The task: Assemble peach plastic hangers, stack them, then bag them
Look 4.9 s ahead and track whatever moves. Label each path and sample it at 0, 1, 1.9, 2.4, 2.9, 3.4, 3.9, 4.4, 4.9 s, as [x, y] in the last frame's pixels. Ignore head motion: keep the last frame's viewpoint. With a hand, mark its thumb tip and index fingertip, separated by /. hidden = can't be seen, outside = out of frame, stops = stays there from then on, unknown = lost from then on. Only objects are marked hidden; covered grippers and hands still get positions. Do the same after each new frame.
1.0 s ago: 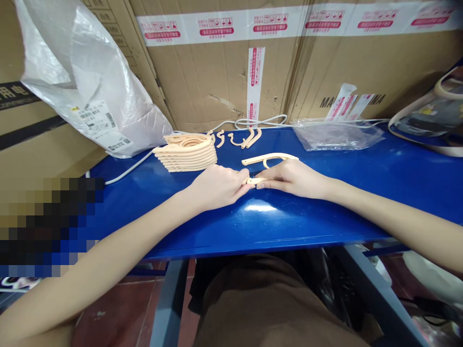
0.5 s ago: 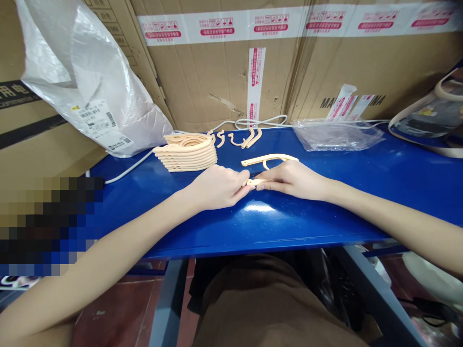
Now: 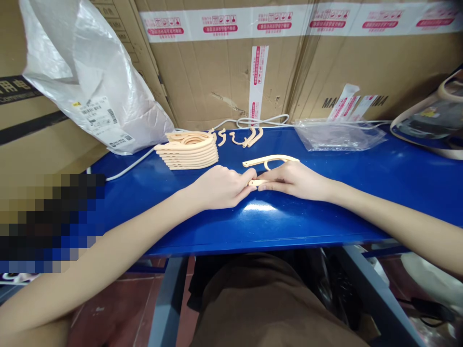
peach folding hanger body: [279, 165] [278, 165] [274, 164] [270, 162] [267, 172] [266, 171] [266, 170] [269, 172] [271, 176]
left hand: [253, 187]/[247, 180] [254, 188]/[251, 182] [255, 187]/[244, 188] [258, 188]/[247, 188] [251, 195]/[253, 193] [260, 182]/[260, 180] [266, 180]/[255, 157] [243, 186]/[257, 190] [251, 197]/[266, 195]
right hand: [260, 189]/[253, 189] [259, 190]/[255, 191] [261, 187]/[258, 181] [268, 158]/[263, 159] [266, 164]/[260, 165] [266, 165]/[257, 162] [269, 159]/[259, 157] [268, 164]/[261, 156] [268, 164]/[260, 158]

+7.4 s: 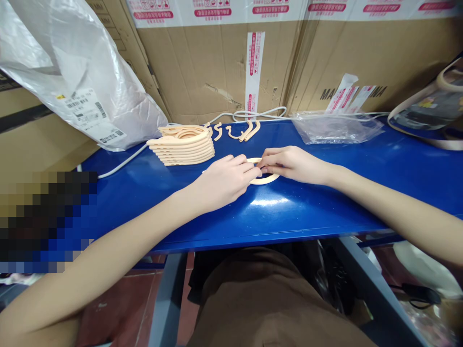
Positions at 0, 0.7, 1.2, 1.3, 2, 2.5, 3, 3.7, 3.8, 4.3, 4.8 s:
peach folding hanger body: [263, 172] [262, 171] [269, 177] [269, 177] [279, 189] [291, 199] [293, 200] [283, 193] [279, 191] [248, 169] [249, 169]
peach hanger arm extension with clip: [205, 172] [205, 172] [205, 172] [205, 172] [205, 172] [205, 172] [226, 172] [260, 164] [271, 169] [284, 178] [292, 185]
left hand: [250, 182]/[254, 178] [247, 183]/[257, 181] [246, 185]/[259, 187] [246, 185]/[259, 188] [255, 194]/[271, 198] [268, 205]/[279, 210] [271, 205]/[280, 211] [263, 201]/[273, 204] [258, 196]/[269, 200] [234, 175]/[242, 178] [239, 176]/[246, 174]
right hand: [264, 170]/[257, 174] [260, 169]/[263, 170] [263, 159]/[257, 157] [262, 162]/[256, 159] [258, 171]/[242, 160] [257, 173]/[240, 163] [255, 178]/[239, 171] [276, 156]/[263, 159] [277, 157]/[262, 160] [282, 157]/[281, 165] [280, 172]/[284, 173]

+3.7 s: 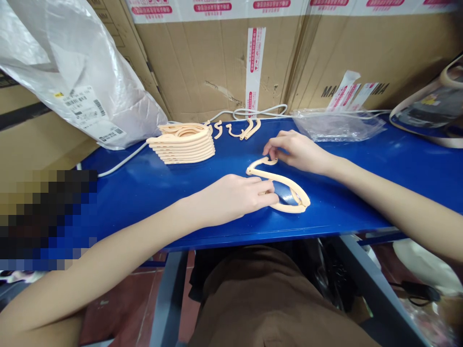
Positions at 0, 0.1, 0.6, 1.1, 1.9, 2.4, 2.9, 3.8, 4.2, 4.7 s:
peach folding hanger body: [284, 192] [280, 189] [248, 168] [250, 167] [252, 174] [249, 179] [236, 175] [238, 180] [244, 178] [247, 173]
peach hanger arm extension with clip: [260, 162] [272, 167] [285, 176] [293, 183] [279, 157] hidden hidden hidden [281, 162] [281, 166]
left hand: [263, 199]/[274, 203] [259, 194]/[270, 199] [234, 173]/[242, 176] [239, 174]/[246, 172] [239, 176]/[247, 173] [243, 173]/[243, 167] [229, 166]/[247, 158] [239, 170]/[245, 165] [262, 192]/[254, 177] [257, 181]/[246, 184]
right hand: [276, 154]/[263, 158] [277, 155]/[263, 158] [282, 155]/[281, 164] [281, 170]/[284, 172] [279, 161]/[277, 162] [267, 168]/[252, 163] [261, 179]/[256, 172] [264, 161]/[265, 163] [274, 162]/[286, 159] [274, 170]/[284, 172]

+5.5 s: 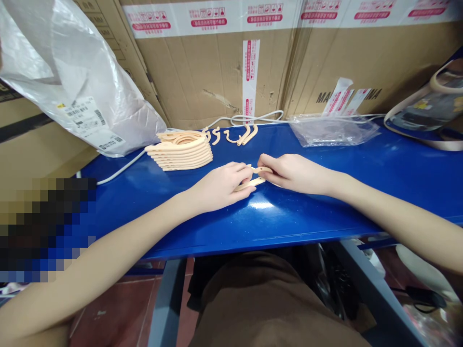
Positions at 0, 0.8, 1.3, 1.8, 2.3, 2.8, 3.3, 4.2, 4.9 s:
left hand: [255, 188]/[245, 190] [253, 191]/[244, 192] [254, 183]/[243, 186] [255, 183]/[247, 182] [253, 181]/[250, 175] [253, 180]/[250, 175] [255, 178]/[252, 177] stops

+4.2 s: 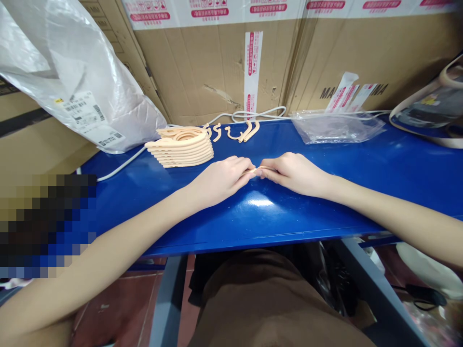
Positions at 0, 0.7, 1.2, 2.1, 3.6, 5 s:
peach folding hanger body: [250, 171] [250, 169] [250, 171] [250, 174] [245, 172] [240, 180]
left hand: [255, 175]/[253, 175] [256, 172]/[254, 174] [258, 173]/[254, 175] [256, 176]/[256, 177] [258, 176]/[260, 172] [241, 192]/[237, 192]
right hand: [259, 172]/[267, 179] [258, 170]/[265, 179] [258, 173]/[269, 177] [258, 179]/[260, 176] [258, 176]/[272, 180] [266, 159]/[272, 170]

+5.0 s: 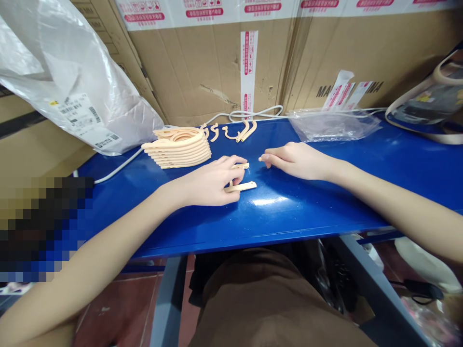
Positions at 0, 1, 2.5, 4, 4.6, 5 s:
peach folding hanger body: [237, 179] [249, 165] [250, 166] [251, 171] [242, 186] [239, 182]
peach hanger arm extension with clip: [263, 159] [261, 161] [262, 162] [271, 171] [269, 170] [264, 173]
left hand: [238, 192]/[235, 191] [252, 170]/[253, 171] [251, 171]/[252, 175] [252, 176]/[253, 180] [245, 180]/[250, 175] [240, 168]/[242, 165]
right hand: [263, 159]/[269, 169] [258, 164]/[268, 174] [259, 166]/[269, 168] [258, 176]/[271, 177] [276, 186]/[270, 186] [276, 188]/[272, 188]

